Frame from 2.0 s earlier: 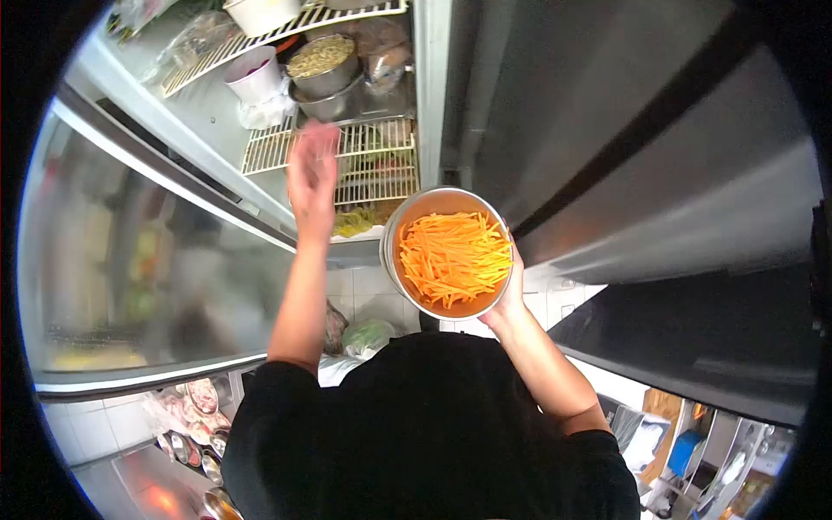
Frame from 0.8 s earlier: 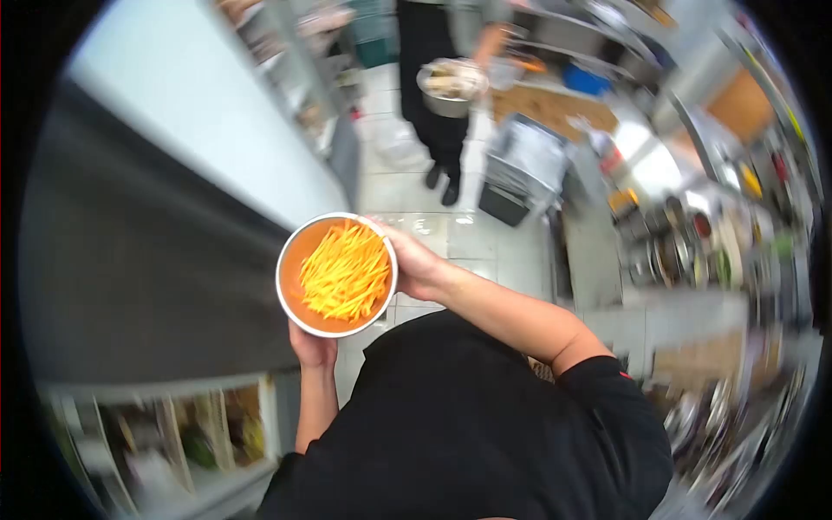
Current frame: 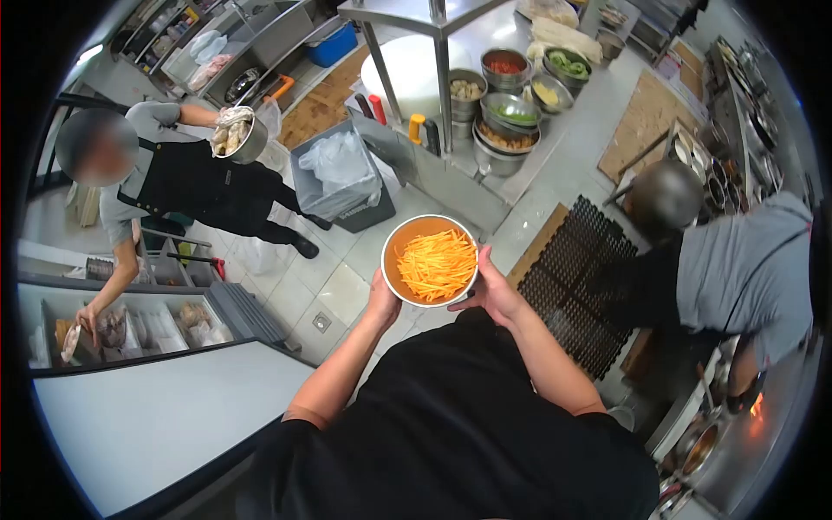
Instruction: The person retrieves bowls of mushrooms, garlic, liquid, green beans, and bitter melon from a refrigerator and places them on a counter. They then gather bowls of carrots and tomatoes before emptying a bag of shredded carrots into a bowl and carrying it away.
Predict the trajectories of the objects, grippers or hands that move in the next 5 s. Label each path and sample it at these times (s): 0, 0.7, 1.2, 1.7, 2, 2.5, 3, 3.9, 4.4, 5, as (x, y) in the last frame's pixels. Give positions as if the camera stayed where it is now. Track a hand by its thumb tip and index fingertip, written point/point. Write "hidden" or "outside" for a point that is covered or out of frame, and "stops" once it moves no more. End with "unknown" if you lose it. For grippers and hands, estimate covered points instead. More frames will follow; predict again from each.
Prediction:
stacked metal bowls of shredded carrots: (430, 261) (337, 89) (371, 48) (408, 54) (408, 54) (408, 54) (408, 54) hidden hidden hidden
solid steel refrigerator door with white lining: (156, 422) (156, 422) (156, 422) (156, 422) (156, 422) (156, 422) (156, 422) (177, 293) (175, 306) (177, 331)
left hand: (393, 261)/(402, 252) (314, 108)/(324, 102) (358, 54)/(369, 54) (386, 59)/(390, 60) (370, 63)/(371, 64) (367, 286)/(370, 282) (291, 399)/(285, 436) (492, 441)/(502, 445) (484, 387)/(494, 391) outside
right hand: (489, 244)/(458, 243) (479, 152)/(466, 162) (532, 189)/(527, 187) (515, 188)/(520, 185) (474, 165)/(476, 156) (424, 182)/(419, 184) (361, 275)/(391, 296) (290, 349)/(290, 327) (283, 360)/(304, 346) (299, 466)/(324, 454)

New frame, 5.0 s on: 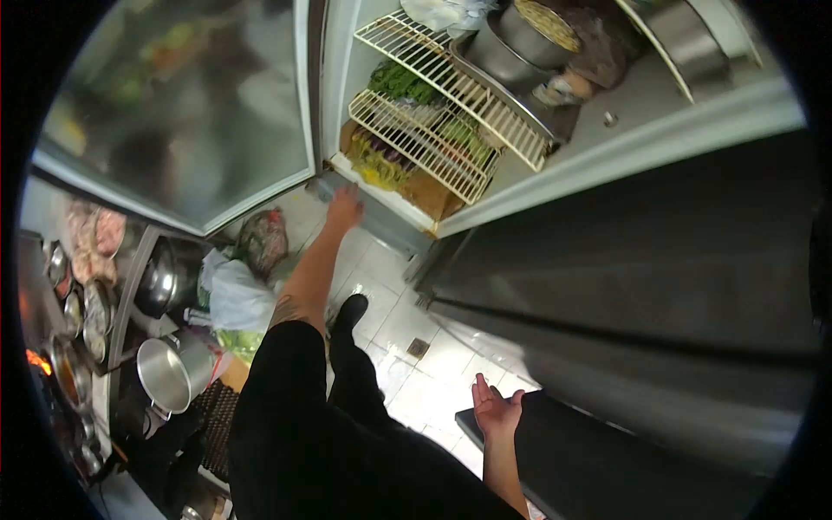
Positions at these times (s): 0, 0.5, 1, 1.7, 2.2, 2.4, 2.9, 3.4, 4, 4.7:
left hand: (361, 205)/(353, 186) (402, 125)/(396, 112) (395, 123)/(389, 111) (387, 121)/(383, 108) (336, 233)/(333, 220) (296, 294)/(293, 285) (311, 257)/(316, 253) (354, 241)/(365, 231) (286, 340)/(284, 333) (298, 309)/(300, 299)
right hand: (524, 388)/(488, 385) (514, 352)/(485, 342) (506, 344)/(478, 336) (497, 347)/(469, 341) (434, 324)/(442, 315) (432, 312)/(439, 302) (437, 338)/(444, 331) (460, 379)/(458, 377) (461, 368)/(462, 370) (459, 389)/(460, 390)

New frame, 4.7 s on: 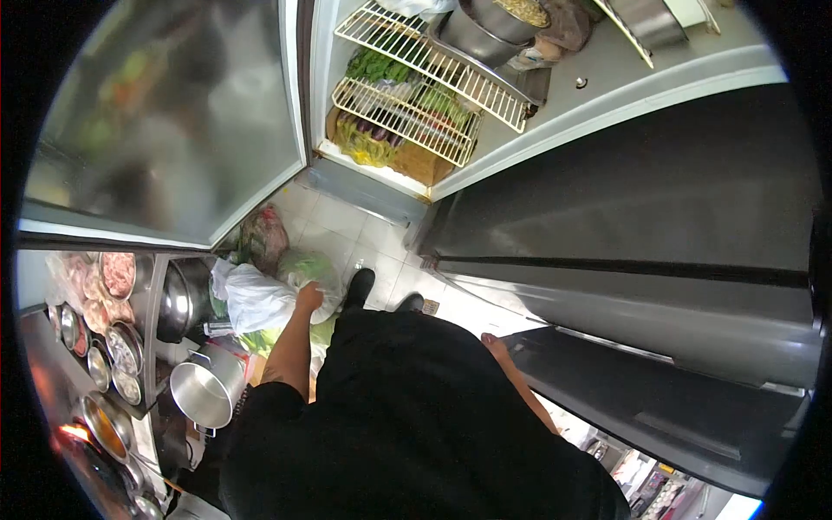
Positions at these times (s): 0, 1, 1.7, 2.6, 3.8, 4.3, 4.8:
plastic bag of white food: hidden hidden (393, 94) (377, 105) (368, 201) (348, 255) (329, 288)
left hand: (319, 293)/(318, 284) (323, 301)/(318, 293) (344, 234)/(349, 220) (370, 153)/(377, 139) (382, 181)/(382, 158) (337, 248)/(341, 239) (317, 295)/(328, 282)
right hand: (481, 334)/(481, 336) (399, 230)/(399, 219) (378, 115)/(397, 112) (374, 119)/(380, 119) (383, 206)/(395, 204) (367, 268)/(368, 265) (381, 283)/(374, 264)

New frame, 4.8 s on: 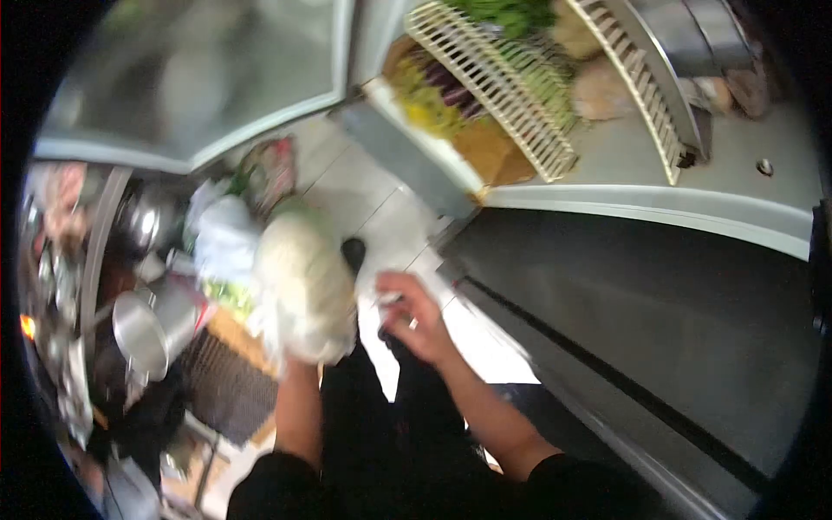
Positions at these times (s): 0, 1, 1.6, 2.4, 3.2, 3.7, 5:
plastic bag of white food: (306, 286) (319, 342) (262, 332) (226, 330) outside outside outside
left hand: (286, 289)/(308, 276) (215, 353)/(224, 319) (199, 355)/(231, 313) (181, 357)/(193, 331) outside/(291, 516) outside outside
right hand: (381, 321)/(380, 285) (376, 350)/(370, 309) (285, 362)/(299, 270) (273, 352)/(265, 275) (441, 341)/(440, 333) (438, 367)/(441, 353) (429, 407)/(429, 398)

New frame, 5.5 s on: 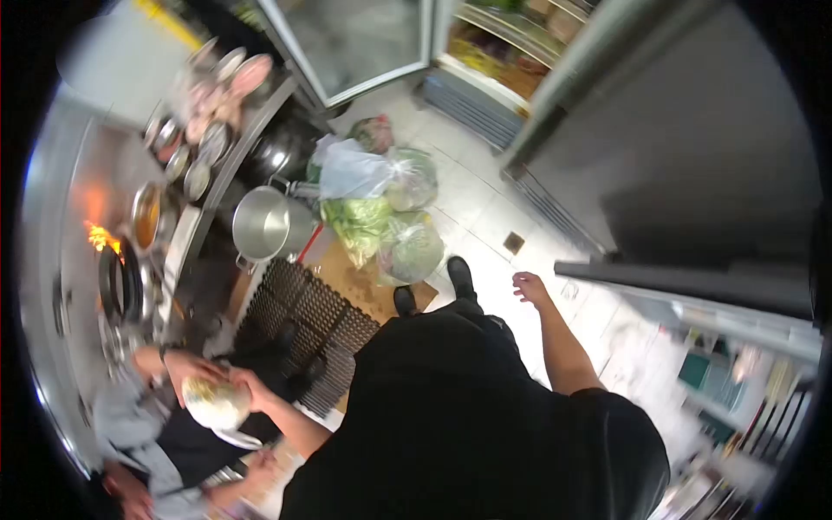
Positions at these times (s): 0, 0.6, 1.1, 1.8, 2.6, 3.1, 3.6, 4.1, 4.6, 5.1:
solid steel refrigerator door with white lining: (689, 289) (689, 289) (711, 294) (732, 301) (613, 195) stops
left hand: (225, 394)/(221, 379) (235, 454)/(226, 432) (386, 326)/(387, 330) (297, 100)/(289, 103) outside/(231, 2) outside/(237, 2) (230, 5)/(231, 8) outside outside outside
right hand: (515, 278)/(514, 278) (525, 325)/(527, 326) (558, 279)/(558, 277) (574, 230)/(567, 233) outside outside outside outside outside outside

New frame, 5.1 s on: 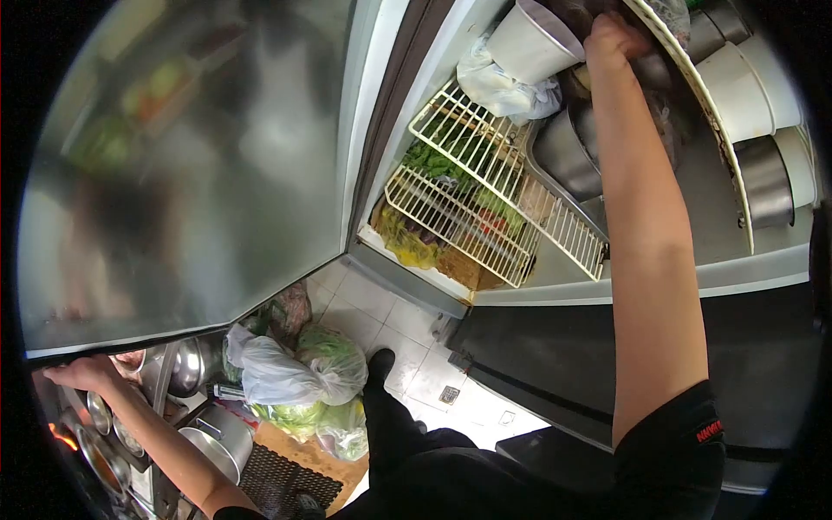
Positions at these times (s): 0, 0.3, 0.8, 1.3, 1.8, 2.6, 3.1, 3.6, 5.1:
metal bowl of tomatoes: hidden hidden hidden hidden hidden (601, 67) (485, 222) (486, 123) (486, 123)
left hand: (45, 358)/(40, 321) (46, 353)/(42, 314) (536, 206)/(544, 164) (594, 52)/(598, 36) (585, 42)/(586, 31) (570, 91)/(587, 56) (455, 270)/(455, 245) (500, 216)/(466, 163) (326, 402)/(319, 398)
right hand: (614, 5)/(624, 6) (612, 2)/(623, 2) (617, 11)/(623, 8) (626, 13)/(630, 10) (645, 29)/(654, 31) (638, 143)/(653, 138) (527, 290)/(536, 282) (518, 227)/(530, 195) (477, 352)/(474, 338)

